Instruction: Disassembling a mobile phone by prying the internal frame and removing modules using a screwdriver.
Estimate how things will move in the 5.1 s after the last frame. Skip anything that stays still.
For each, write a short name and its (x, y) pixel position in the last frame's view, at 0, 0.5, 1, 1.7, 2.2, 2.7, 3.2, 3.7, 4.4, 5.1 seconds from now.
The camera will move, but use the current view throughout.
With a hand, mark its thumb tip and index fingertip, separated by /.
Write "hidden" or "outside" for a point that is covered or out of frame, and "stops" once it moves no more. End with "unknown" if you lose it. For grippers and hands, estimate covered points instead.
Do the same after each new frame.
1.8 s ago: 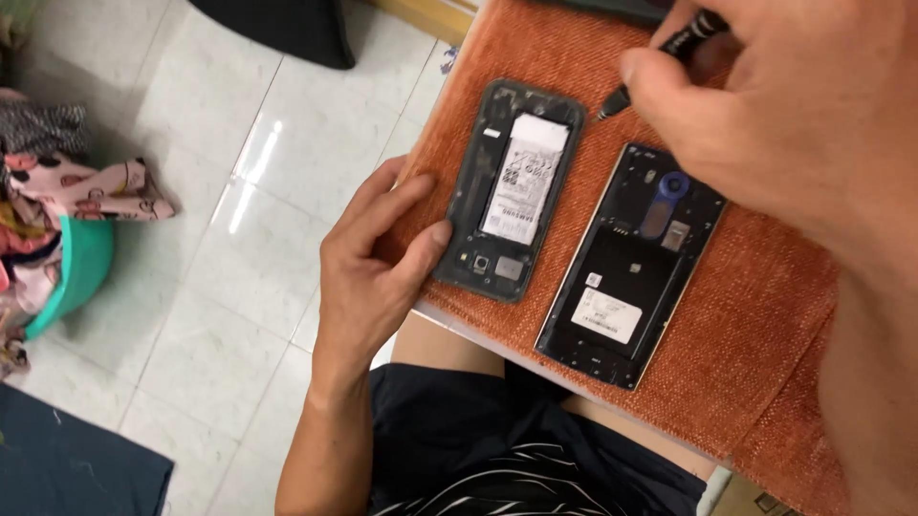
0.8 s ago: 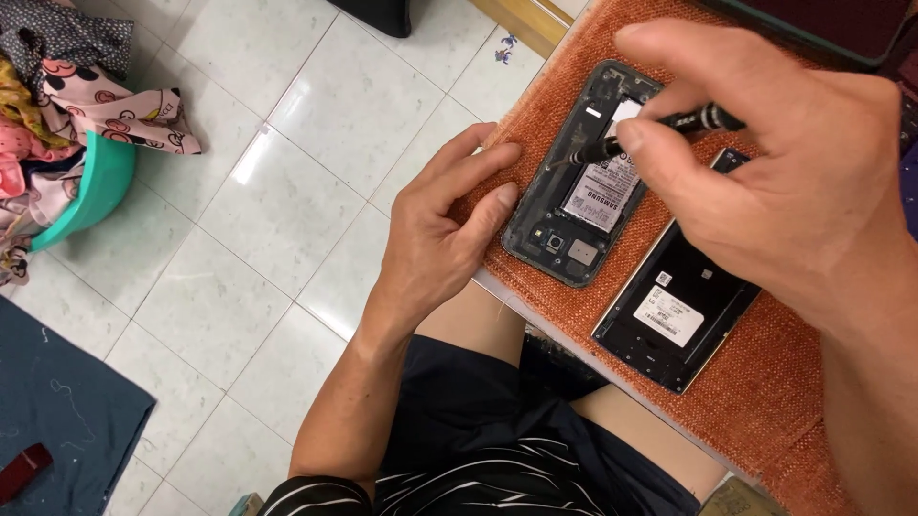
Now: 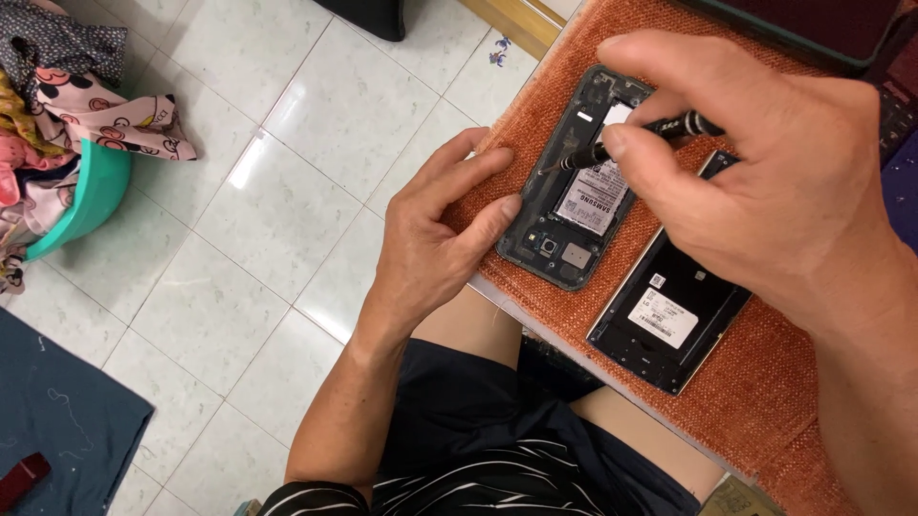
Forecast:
black precision screwdriver: (648, 133) (606, 125) (551, 115) (586, 116) hidden hidden hidden hidden (713, 206) (819, 92)
left hand: (512, 201)/(508, 153) (523, 209)/(507, 152) (523, 214)/(508, 150) (521, 213)/(506, 151) (499, 190)/(505, 152) (489, 185)/(496, 147) (472, 176)/(491, 142) (525, 241)/(501, 159) (503, 227)/(504, 166) (598, 250)/(561, 190)
right hand: (627, 121)/(615, 47) (564, 67)/(504, 53) outside/(459, 57) (545, 86)/(582, 109) (552, 88)/(563, 105) (568, 116)/(543, 116) (570, 111)/(536, 108) unknown

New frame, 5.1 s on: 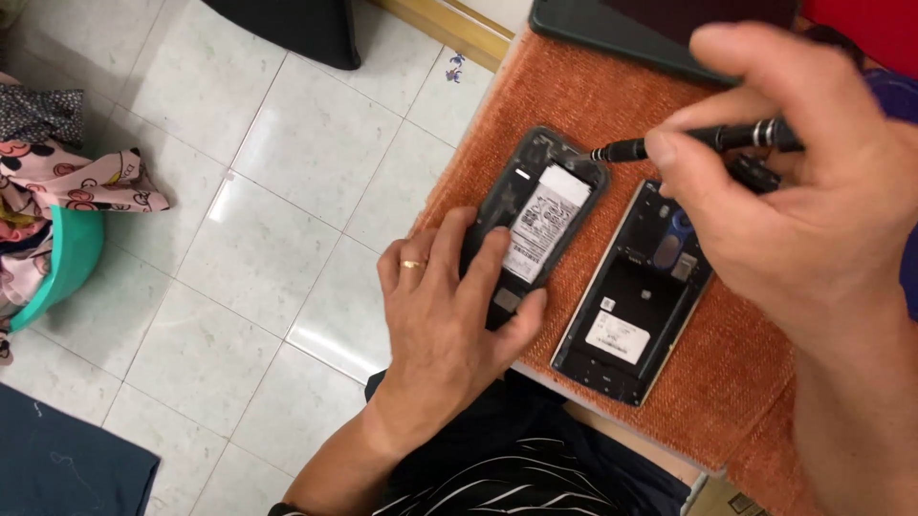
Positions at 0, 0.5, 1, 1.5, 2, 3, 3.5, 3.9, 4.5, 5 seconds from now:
black precision screwdriver: (699, 140) (652, 100) (636, 98) (630, 99) (615, 76) (601, 62) (634, 83) (604, 89) (642, 83) (638, 84)
right hand: (660, 120)/(709, 38) (608, 62)/(610, 18) (584, 72)/(592, 9) (580, 73)/(588, 18) (555, 53)/(557, 24) (585, 48)/(591, 32) (602, 53)/(576, 18) (558, 84)/(546, 32) (607, 52)/(592, 18) (596, 62)/(588, 27)

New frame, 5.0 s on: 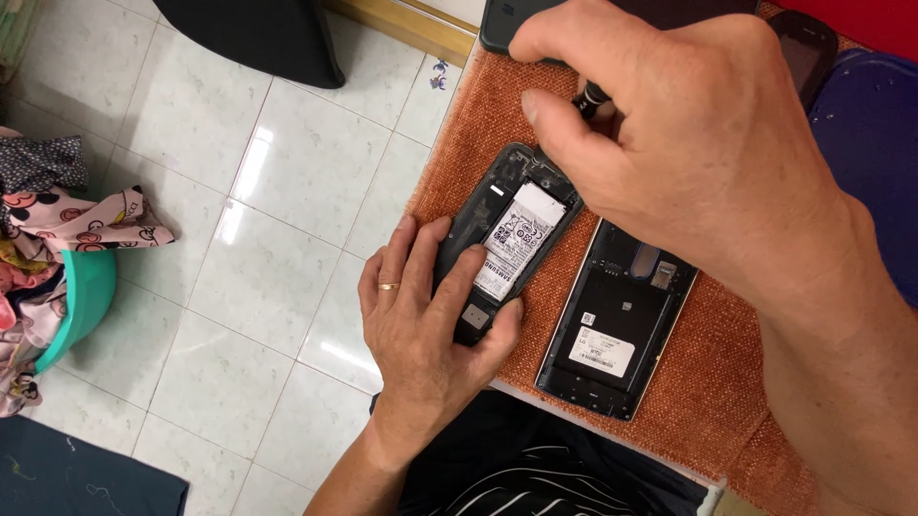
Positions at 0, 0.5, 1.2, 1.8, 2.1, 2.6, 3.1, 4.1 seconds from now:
opened Samsung phone with white battery: (509, 241) (506, 241) (536, 255) outside outside outside outside outside
black precision screwdriver: (587, 100) (567, 122) outside outside outside outside outside outside
left hand: (514, 292)/(481, 253) (523, 293)/(475, 248) (515, 282)/(472, 191) outside/(637, 481) outside outside outside outside
right hand: (542, 81)/(528, 48) (570, 115)/(504, 71) outside outside outside outside outside outside

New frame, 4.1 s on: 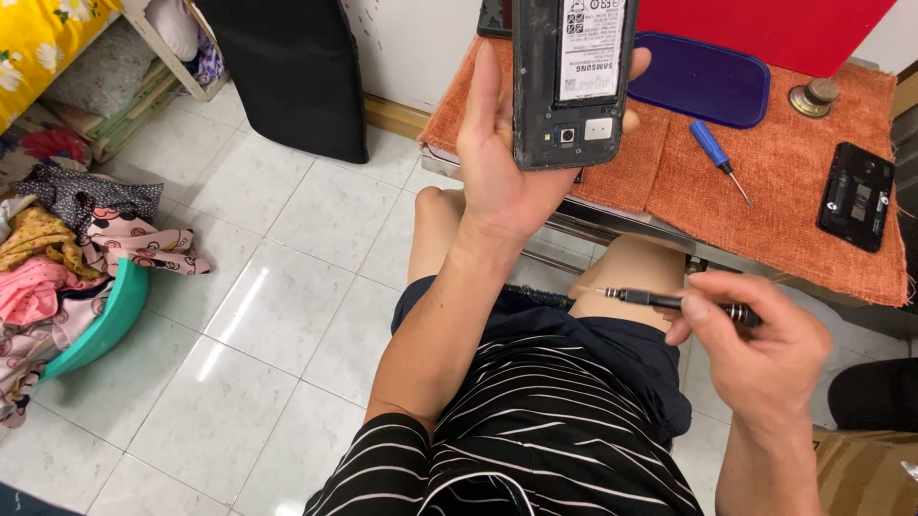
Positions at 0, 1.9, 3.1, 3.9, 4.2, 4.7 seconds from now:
opened Samsung phone with white battery: (574, 75) (570, 62) (614, 111) (618, 122) (613, 124) (603, 118)
black precision screwdriver: (671, 302) hidden (691, 129) (719, 123) (751, 112) (822, 108)
left hand: (482, 46)/(589, 13) (470, 74)/(587, 42) (513, 117)/(618, 106) (533, 135)/(627, 88) (536, 138)/(628, 94) (523, 124)/(632, 97)
right hand: (689, 295)/(691, 285) (881, 458)/(860, 421) (725, 151)/(735, 135) (761, 150)/(764, 127) (789, 142)/(801, 111) (857, 122)/(867, 106)

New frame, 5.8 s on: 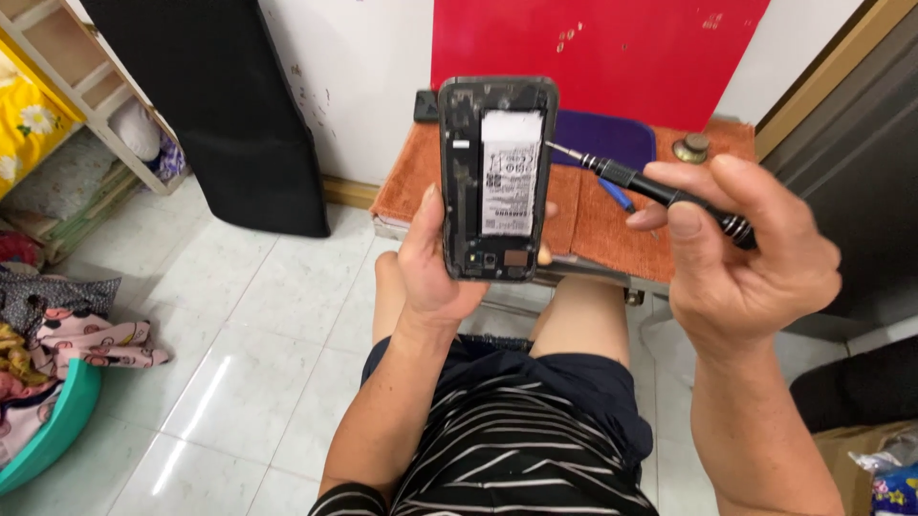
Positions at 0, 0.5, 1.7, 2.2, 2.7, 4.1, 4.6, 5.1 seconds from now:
opened Samsung phone with white battery: (496, 178) (498, 170) (479, 163) (501, 183) (504, 189) (514, 202) (521, 217) (527, 222)
black precision screwdriver: (653, 191) (636, 228) (592, 242) (609, 229) (565, 214) (589, 216) (597, 219) (620, 216)
left hand: (432, 187)/(514, 162) (433, 177)/(509, 155) (430, 178)/(498, 135) (452, 202)/(511, 165) (457, 211)/(506, 182) (493, 227)/(509, 176) (482, 233)/(526, 205) (482, 233)/(540, 197)
right hand: (683, 203)/(722, 158) (688, 223)/(694, 187) (587, 236)/(623, 198) (619, 234)/(659, 195) (578, 224)/(589, 205) (606, 208)/(611, 211) (613, 214)/(630, 207) (634, 212)/(672, 198)

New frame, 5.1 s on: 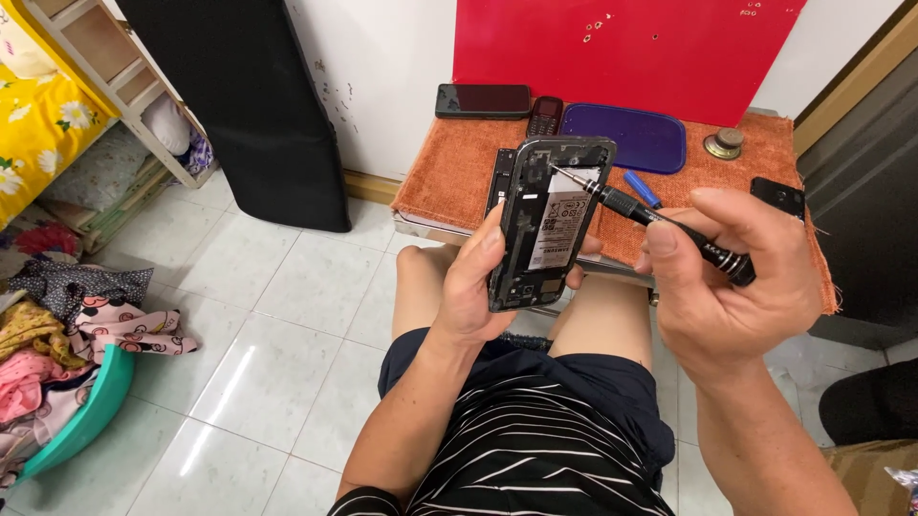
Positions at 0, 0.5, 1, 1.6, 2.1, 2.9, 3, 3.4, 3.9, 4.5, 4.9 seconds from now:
opened Samsung phone with white battery: (549, 224) (549, 223) (491, 202) (396, 178) (448, 164) (445, 172) (445, 171) (446, 173) (445, 176) (447, 176) (447, 168)
black precision screwdriver: (648, 219) (645, 225) (627, 180) (674, 243) (506, 127) (500, 185) (499, 187) (493, 190) (497, 188) stops
left hand: (502, 235)/(564, 198) (504, 235)/(563, 199) (447, 204)/(494, 169) (392, 164)/(408, 162) (457, 188)/(445, 144) (460, 192)/(441, 159) (462, 190)/(440, 161) (464, 189)/(438, 167) (462, 196)/(437, 165) (462, 199)/(433, 158) (460, 191)/(434, 149)
right hand: (664, 216)/(706, 201) (652, 226)/(702, 208) (637, 184)/(651, 175) (572, 206)/(558, 187) (507, 111)/(513, 119) (507, 188)/(504, 184) (506, 193)/(503, 185) (497, 198)/(497, 184) (504, 195)/(500, 180) (508, 189)/(500, 174) (504, 187)/(503, 177)

